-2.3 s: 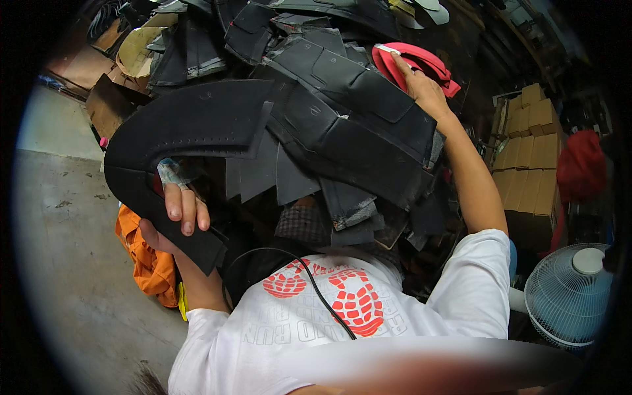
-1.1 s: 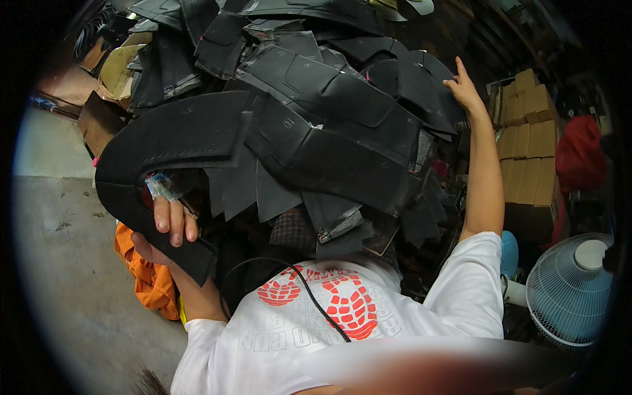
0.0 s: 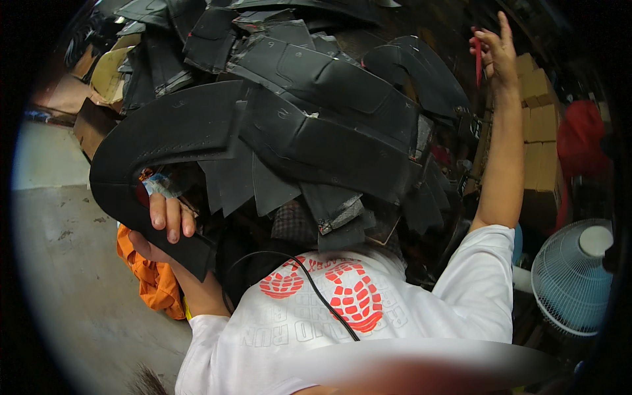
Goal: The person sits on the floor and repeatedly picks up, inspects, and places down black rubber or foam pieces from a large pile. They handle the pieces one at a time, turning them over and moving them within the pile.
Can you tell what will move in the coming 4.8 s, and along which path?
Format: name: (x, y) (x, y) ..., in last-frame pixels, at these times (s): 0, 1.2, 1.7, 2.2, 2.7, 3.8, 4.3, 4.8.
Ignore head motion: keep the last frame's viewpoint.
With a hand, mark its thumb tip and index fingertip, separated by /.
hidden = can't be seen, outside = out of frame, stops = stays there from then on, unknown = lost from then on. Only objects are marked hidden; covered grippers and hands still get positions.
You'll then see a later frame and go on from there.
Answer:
stack of curved black shoe pieces: (146, 131) (145, 137) (139, 143) (136, 146) (135, 150) (110, 186) (116, 167) (131, 148)
bunch of red-lined curved black pieces: (423, 67) (409, 59) (403, 34) (428, 8) (400, 24) stops
left hand: (131, 235)/(137, 199) (130, 243)/(137, 205) (129, 247)/(134, 207) (132, 245)/(129, 198) (130, 247)/(126, 200) (123, 270)/(110, 229) (128, 266)/(139, 247) (128, 250)/(145, 234)
right hand: (475, 36)/(492, 17) (419, 69)/(437, 39) (422, 48)/(441, 24) (450, 19)/(473, 10) (412, 82)/(412, 45) (403, 97)/(394, 61) (379, 141)/(361, 97) (424, 67)/(420, 37)

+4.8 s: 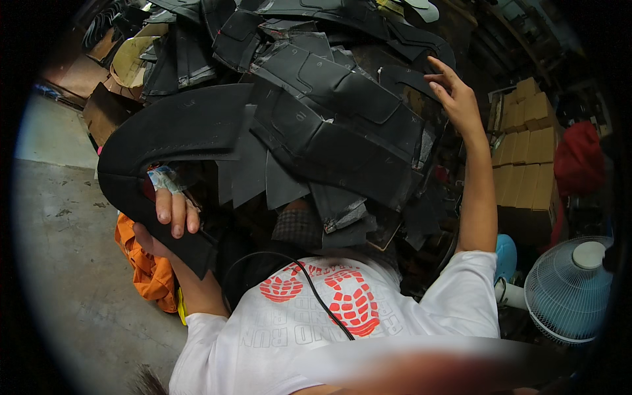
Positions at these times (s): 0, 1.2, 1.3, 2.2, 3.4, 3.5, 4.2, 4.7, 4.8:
stack of curved black shoe pieces: (153, 128) (145, 134) (145, 132) (149, 140) (162, 137) (164, 134) (174, 129) (176, 120) (174, 121)
curved black piece with red lining: hidden hidden hidden hidden hidden hidden (441, 45) (479, 21) (473, 20)
long black stitched panel: (331, 10) (331, 10) (331, 10) (324, 8) (401, 28) (385, 33) (309, 11) stops
left hand: (134, 228)/(154, 214) (131, 232)/(150, 218) (130, 234)/(149, 219) (137, 235)/(142, 183) (145, 229)/(165, 203) (145, 229)/(167, 212) (146, 220)/(158, 171) (141, 210)/(162, 162) (142, 214)/(161, 168)
right hand: (431, 86)/(430, 58) (336, 182)/(309, 126) (335, 179)/(304, 131) (368, 33)/outside (436, 86)/(464, 15) (413, 102)/(447, 19) (442, 63)/(461, 52) (481, 35)/(498, 32) (477, 36)/(494, 32)

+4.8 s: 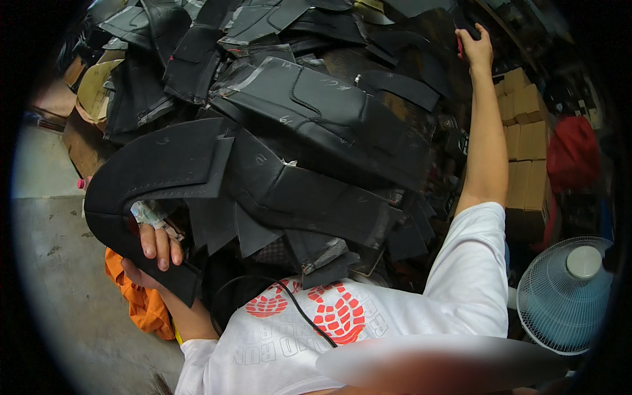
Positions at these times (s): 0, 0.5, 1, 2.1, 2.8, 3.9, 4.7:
stack of curved black shoe pieces: (137, 166) (133, 169) (137, 173) (144, 207) (140, 182) (154, 187) (159, 185)
curved black piece with red lining: (452, 12) (440, 29) (466, 25) (445, 12) (405, 35) hidden hidden
left hand: (124, 264)/(132, 217) (126, 268)/(135, 227) (124, 270)/(132, 235) (138, 259)/(173, 247) (136, 271)/(146, 209) (130, 242)/(161, 225) (136, 243)/(175, 228)
right hand: (457, 29)/(475, 24) (430, 53)/(457, 42) (464, 29)/(489, 29) (490, 51)/(501, 35) (431, 50)/(457, 45) (381, 9)/outside (319, 11)/outside

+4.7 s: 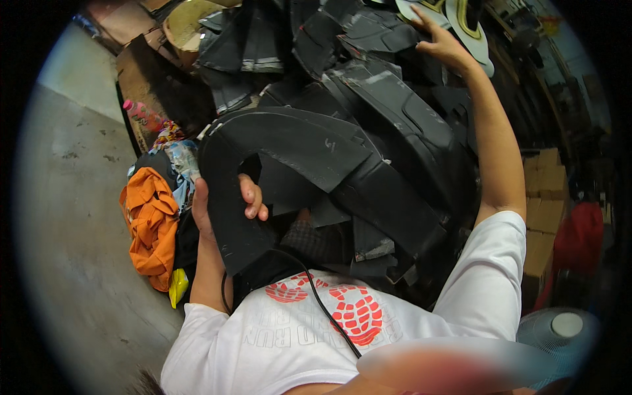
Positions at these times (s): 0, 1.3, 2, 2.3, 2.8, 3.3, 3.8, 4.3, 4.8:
stack of curved black shoe pieces: (247, 133) (266, 128) (260, 127) (255, 134) (253, 138) (255, 135) stops
bunch of red-lined curved black pieces: (454, 104) (467, 91) (467, 125) (467, 119) stops
long black stitched panel: (380, 32) (380, 32) (380, 32) (380, 32) (381, 35) (451, 41) (399, 168) (408, 157) (394, 161)
long black stitched panel with taped end: hidden hidden hidden hidden hidden (446, 48) (372, 130) (377, 124) (370, 124)
left hand: (192, 179)/(246, 181) (200, 175)/(243, 151) (201, 176)/(244, 146) (201, 176)/(249, 196) (202, 178)/(255, 194) (206, 174)/(256, 190) (211, 171)/(254, 186) (212, 171)/(255, 182) (220, 172)/(256, 154)
right hand: (421, 46)/(411, 6) (472, 101)/(487, 88) (475, 143)/(489, 110) (460, 104)/(471, 69) (414, 55)/(392, 15) (483, 49)/(487, 21) (464, 176)/(478, 102) (452, 165)/(431, 81) (433, 183)/(414, 90)

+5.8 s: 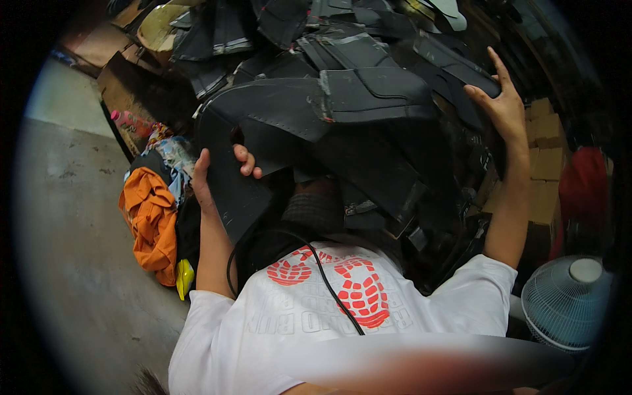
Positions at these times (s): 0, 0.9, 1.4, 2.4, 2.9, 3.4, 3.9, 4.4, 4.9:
stack of curved black shoe pieces: (237, 107) (242, 105) (239, 103) (242, 114) (220, 102) (211, 116) (215, 109) (195, 112) (213, 115)
long black stitched panel: (456, 64) (421, 67) (425, 65) (422, 67) stops
long black stitched panel with taped end: (375, 95) (375, 95) (375, 95) (424, 56) (511, 104) (380, 81) (385, 79) (463, 72) (488, 84)
left hand: (200, 149)/(238, 152) (200, 148)/(233, 152) (201, 150)/(233, 145) (225, 144)/(261, 148) (169, 164)/(220, 145) (171, 176)/(200, 144) (175, 171)/(203, 142) (160, 180)/(185, 147) (169, 180)/(203, 144)
right hand: (464, 87)/(490, 49) (435, 71)/(452, 53) (436, 86)/(459, 54) (454, 103)/(488, 42) (511, 146)/(549, 90) (390, 135)/(422, 73) (395, 151)/(436, 85) (467, 136)/(526, 102) (495, 140)/(530, 107)

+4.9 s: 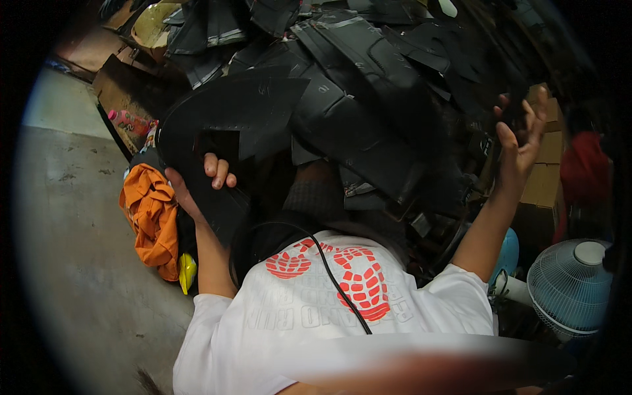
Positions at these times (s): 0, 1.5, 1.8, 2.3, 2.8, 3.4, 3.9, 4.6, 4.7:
stack of curved black shoe pieces: (207, 107) (223, 100) (224, 102) (217, 105) (218, 104) (210, 103) (202, 107) (207, 110) (207, 110)
long black stitched panel with taped end: (489, 64) (498, 73) (486, 79) (387, 62) (387, 62) (387, 62) (383, 58) (423, 59) (424, 58)
left hand: (166, 174)/(198, 136) (176, 163)/(209, 128) (177, 164)/(207, 129) (169, 171)/(204, 137) (169, 166)/(203, 134) (166, 168)/(201, 130) (162, 171)/(192, 135) (166, 172)/(199, 136) (166, 172)/(200, 137)
right hand: (498, 122)/(533, 90) (512, 89)/(530, 77) (511, 103)/(523, 95) (447, 64)/(433, 56) (432, 107)/(448, 69) (434, 89)/(459, 58) (397, 111)/(418, 51) (485, 98)/(489, 59) (488, 95)/(490, 57)

